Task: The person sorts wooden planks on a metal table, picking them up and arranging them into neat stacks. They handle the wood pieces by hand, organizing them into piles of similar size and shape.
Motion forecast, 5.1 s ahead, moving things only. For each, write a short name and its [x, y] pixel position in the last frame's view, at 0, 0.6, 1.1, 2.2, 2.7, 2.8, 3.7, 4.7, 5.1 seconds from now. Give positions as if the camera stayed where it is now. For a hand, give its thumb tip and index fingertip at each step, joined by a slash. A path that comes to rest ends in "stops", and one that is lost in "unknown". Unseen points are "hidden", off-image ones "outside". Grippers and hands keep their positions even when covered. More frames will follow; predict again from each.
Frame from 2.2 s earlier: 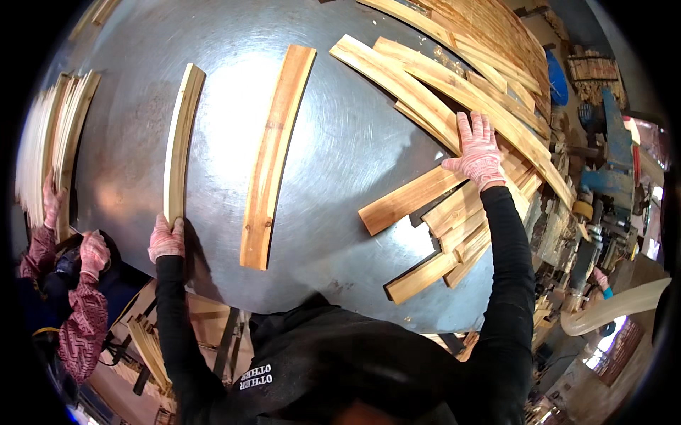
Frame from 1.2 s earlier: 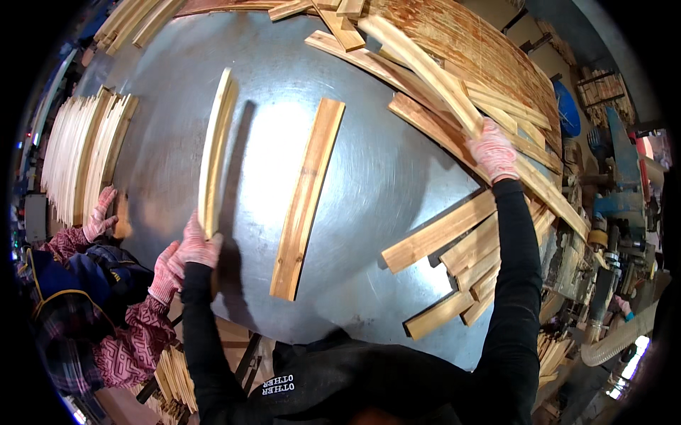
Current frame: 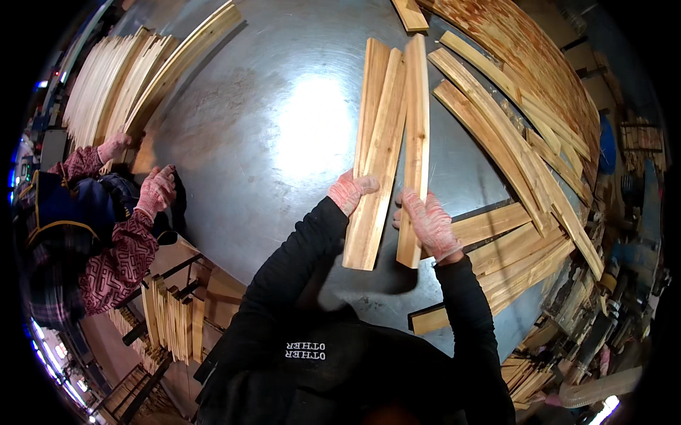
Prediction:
knotty wooden plank: [369, 117] [238, 139] [252, 150] hidden hidden hidden hidden hidden hidden
long wooden plank: [416, 149] [252, 145] [278, 162] hidden hidden hidden hidden hidden hidden
pair of wooden planks: [484, 117] [484, 106] [434, 181] [364, 198] [236, 149] [238, 150] [245, 151] [303, 138] [272, 143]
small wooden plank bundle: [473, 133] [473, 133] [456, 188] [406, 173] [393, 181] [389, 175] [372, 171] [331, 153] [289, 149]
wooden plank bundle: hidden hidden hidden hidden hidden hidden hidden [551, 184] [538, 177]
left hand: [383, 178]/[387, 169] [232, 214]/[215, 192] [411, 230]/[413, 223] [358, 223]/[358, 210] [240, 202]/[227, 181] [238, 204]/[223, 187] [251, 217]/[237, 196] [302, 235]/[267, 199] [263, 239]/[236, 199]
right hand: [397, 194]/[399, 191] [502, 166]/[509, 130] [462, 165]/[443, 169] [405, 169]/[400, 166] [391, 172]/[384, 177] [386, 174]/[382, 179] [364, 172]/[360, 182] [334, 199]/[335, 189] [520, 184]/[532, 160]

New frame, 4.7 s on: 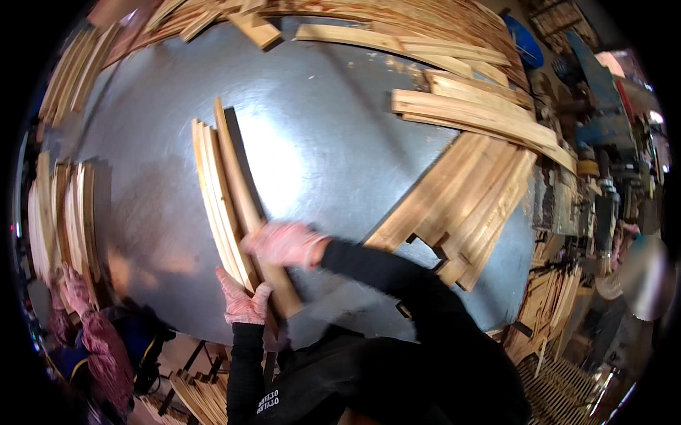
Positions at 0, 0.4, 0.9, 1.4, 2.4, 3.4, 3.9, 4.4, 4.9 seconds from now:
pair of wooden planks: [216, 202] [197, 218] [187, 197] hidden hidden hidden hidden hidden hidden
small wooden plank bundle: [245, 202] [215, 214] [203, 196] [203, 196] hidden hidden hidden hidden hidden
wooden plank bundle: [468, 112] [450, 113] [431, 178] [331, 240] [311, 230] [212, 214] [216, 186] [218, 211] [220, 199]
long wooden plank: hidden hidden hidden hidden [465, 128] [465, 128] [341, 108] [402, 133] [246, 198]
left hand: [260, 283]/[217, 268] [235, 302]/[194, 280] [366, 261]/[347, 216] [342, 270]/[332, 253] [330, 235]/[323, 223] [228, 272]/[219, 251] [250, 258]/[208, 232] [302, 226]/[288, 217] [248, 267]/[212, 247]
right hand: [265, 242]/[266, 230] [442, 127]/[442, 98] [390, 214]/[389, 191] [375, 159]/[392, 163] [342, 233]/[341, 217] [274, 267]/[267, 259] [369, 117]/[366, 102] [408, 106]/[434, 106] [283, 147]/[296, 133]

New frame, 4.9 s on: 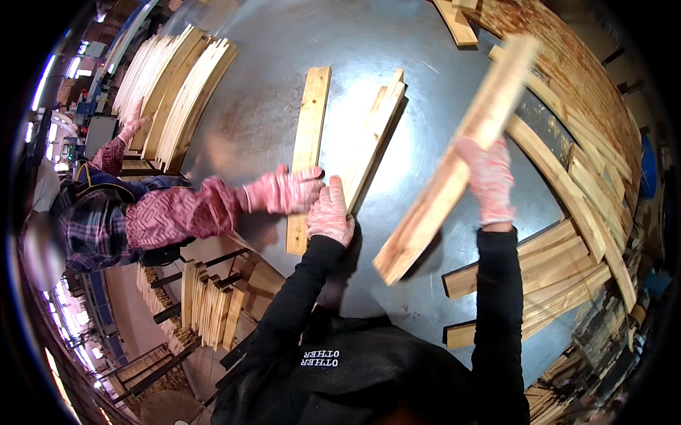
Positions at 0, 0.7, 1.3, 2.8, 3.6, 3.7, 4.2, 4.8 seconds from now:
long wooden plank: [463, 159] [308, 126] [208, 48] hidden hidden hidden hidden hidden
wide wooden plank bundle: hidden [547, 305] [547, 305] [533, 311] [545, 319] [542, 319] [519, 338] [399, 220]
left hand: [348, 215]/[330, 178] [342, 232]/[321, 195] [342, 223]/[322, 189] [391, 235]/[387, 199] [475, 333]/[506, 312] [471, 336]/[503, 314] [428, 360]/[472, 322] [342, 246]/[376, 263]
right hand: [461, 139]/[471, 134] [319, 100]/[352, 75] [394, 182]/[394, 186] [562, 302]/[559, 320] [515, 326]/[513, 317] [513, 331]/[510, 321] [488, 313]/[497, 304] [427, 295]/[419, 273]

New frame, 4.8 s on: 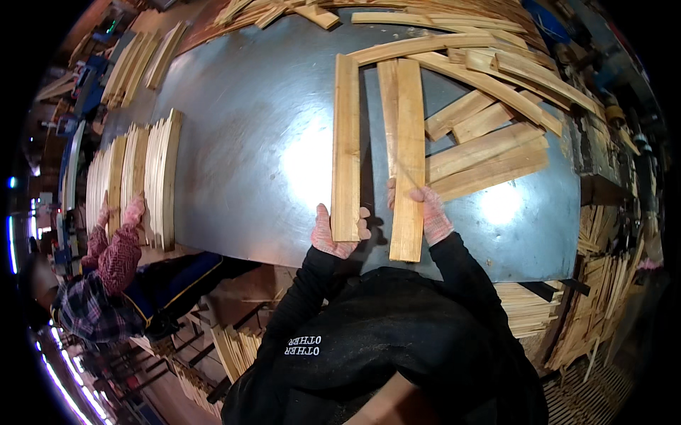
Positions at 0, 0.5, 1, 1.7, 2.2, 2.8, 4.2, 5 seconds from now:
wide wooden plank bundle: [346, 149] [358, 163] [326, 165] [285, 165] [267, 179] [267, 179] [267, 179] hidden
bunch of wide wooden planks: [486, 161] [486, 161] [486, 161] [486, 161] [496, 150] [506, 197] [336, 159] [214, 133]
knotty wooden planks: hidden hidden hidden hidden hidden hidden [388, 49] [350, 93]
left hand: [321, 202]/[356, 201] [352, 217]/[363, 212] [339, 232]/[328, 217] [286, 253]/[265, 238] [447, 191]/[432, 150] [437, 240]/[450, 232] [331, 244]/[350, 226] [223, 191]/[216, 189]
right hand: [410, 193]/[393, 183] [371, 188]/[386, 164] [381, 171]/[402, 140] [465, 205]/[478, 167] [477, 171]/[501, 183] [509, 227]/[498, 214] [397, 75]/[411, 50] [348, 140]/[367, 107]

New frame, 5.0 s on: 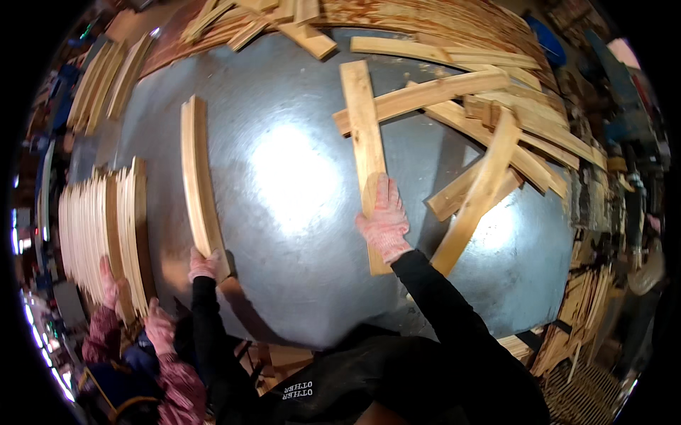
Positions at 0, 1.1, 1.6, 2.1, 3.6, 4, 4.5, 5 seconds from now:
knotty wooden planks: [367, 159] [399, 200] [395, 217] [288, 219] [208, 229] [208, 229] hidden hidden
stack of wooden planks: hidden [548, 151] [548, 151] [541, 141] [481, 248] [466, 224] [440, 250] [433, 251]
single wooden plank: hidden hidden hidden hidden [442, 266] [318, 221] [293, 247] [293, 247]
left hand: [214, 250]/[205, 244] [389, 276]/[385, 271] [398, 308]/[400, 287] [297, 318]/[285, 308] [428, 313]/[438, 290] [314, 276]/[303, 271] [456, 310]/[446, 276] [418, 292]/[420, 284]
right hand: [359, 216]/[385, 176] [424, 234]/[474, 209] [393, 278]/[411, 239] [512, 156]/[513, 106] [477, 279]/[481, 258] [456, 277]/[488, 245] [447, 285]/[464, 253] [432, 289]/[433, 267]

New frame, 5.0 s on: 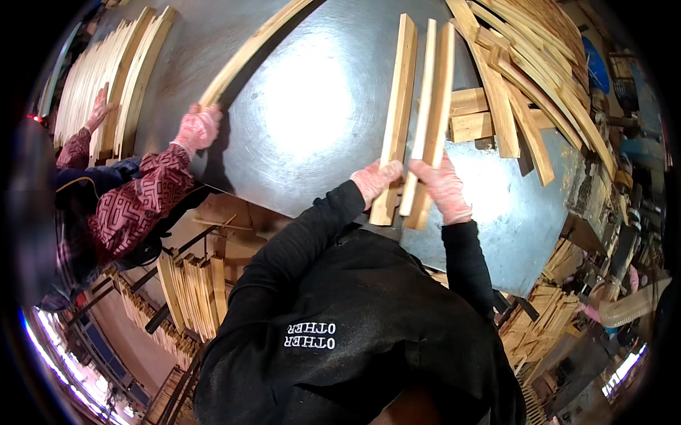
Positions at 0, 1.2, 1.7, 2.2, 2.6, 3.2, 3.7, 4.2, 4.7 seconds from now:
stack of wooden planks: [428, 122] [403, 101] [372, 92] [301, 86] [270, 68] [270, 68] hidden hidden hidden
bunch of wooden slats: hidden [542, 92] [542, 92] [542, 92] [534, 92] [531, 110] [497, 102] [428, 117] [403, 118]
left hand: [402, 166]/[404, 167] [367, 155]/[380, 143] [371, 164]/[354, 136] [277, 172]/[258, 150] [318, 155]/[297, 118] [473, 157]/[469, 93] [432, 132]/[441, 109] [398, 181]/[396, 154] [389, 176]/[376, 156]
right hand: [418, 162]/[423, 147] [405, 123]/[401, 116] [380, 122]/[393, 111] [507, 96]/[526, 70] [512, 96]/[517, 56] [458, 139]/[456, 125] [488, 155]/[488, 150] [418, 155]/[416, 144] [386, 159]/[397, 144]

